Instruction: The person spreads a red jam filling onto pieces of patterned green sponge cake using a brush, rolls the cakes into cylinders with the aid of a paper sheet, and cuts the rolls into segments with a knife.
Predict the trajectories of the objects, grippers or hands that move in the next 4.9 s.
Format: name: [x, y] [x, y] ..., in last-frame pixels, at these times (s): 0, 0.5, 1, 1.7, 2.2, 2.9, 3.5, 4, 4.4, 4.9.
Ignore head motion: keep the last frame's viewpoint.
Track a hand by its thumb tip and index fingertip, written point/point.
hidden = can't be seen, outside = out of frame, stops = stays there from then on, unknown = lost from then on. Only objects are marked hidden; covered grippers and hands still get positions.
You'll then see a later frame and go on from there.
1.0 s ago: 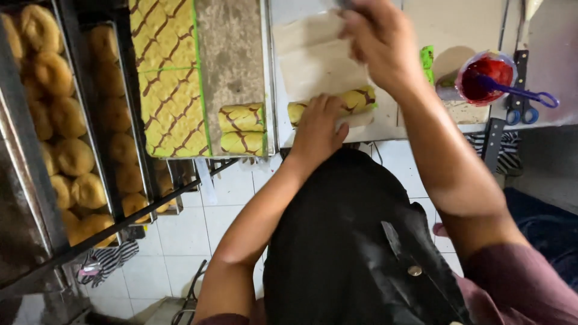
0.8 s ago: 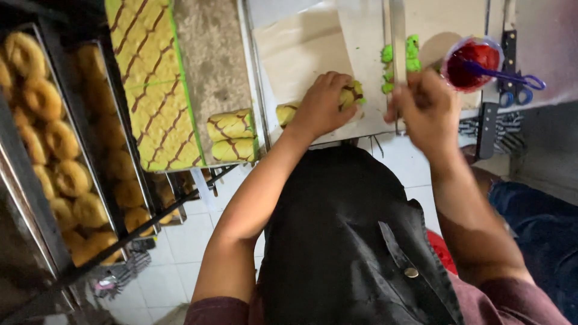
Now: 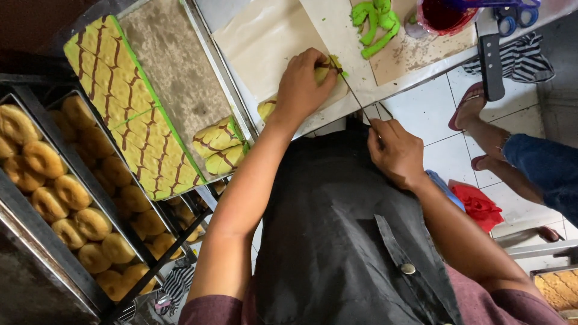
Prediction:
long knife: [355, 97] [352, 93] [360, 94] [353, 98] [354, 99] [319, 103] [313, 112] stops
green cake end trimming: [338, 66] [338, 66] [338, 66] [338, 66] [349, 69] [345, 51] stops
left hand: [334, 72]/[328, 66] [335, 74]/[330, 71] [343, 73]/[334, 60] [334, 78]/[323, 67] [340, 78]/[327, 66] [289, 89]/[286, 83] [296, 95]/[291, 92] [296, 95]/[290, 90] [297, 94]/[294, 91] [295, 96]/[293, 98]
right hand: [374, 129]/[370, 123] [370, 126]/[367, 119] [372, 122]/[376, 127] [358, 128]/[359, 120] [369, 125]/[371, 126] [346, 145]/[342, 141] [336, 150]/[334, 147] [330, 144]/[329, 140] [336, 150]/[332, 145] [334, 143]/[330, 139]

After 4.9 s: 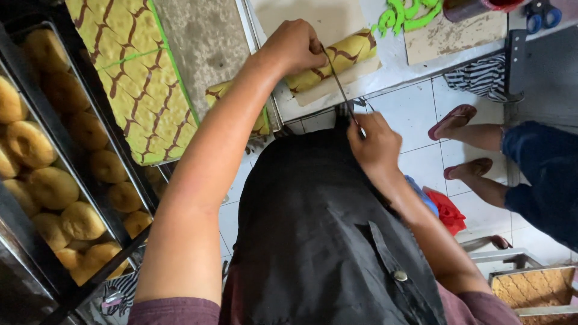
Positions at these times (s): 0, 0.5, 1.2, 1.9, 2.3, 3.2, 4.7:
long knife: [340, 86] [336, 86] [392, 2] outside stops
patterned cake roll segment: [307, 77] [307, 75] [306, 74] [311, 61] [226, 51] [235, 61] [237, 63]
patterned cake roll segment: [352, 51] [352, 49] [350, 52] [347, 55] [346, 43] [314, 41] [227, 33]
left hand: [323, 65]/[321, 67] [323, 63]/[315, 72] [309, 68]/[302, 61] [305, 81]/[303, 49] [228, 80]/[223, 46] [211, 83]/[226, 52] [152, 176]/[134, 172]
right hand: [356, 122]/[353, 117] [349, 113]/[347, 111] [410, 48]/[410, 46] [353, 71]/[342, 43] [356, 65]/[345, 40] [317, 65]/[309, 34] [319, 100]/[306, 63]

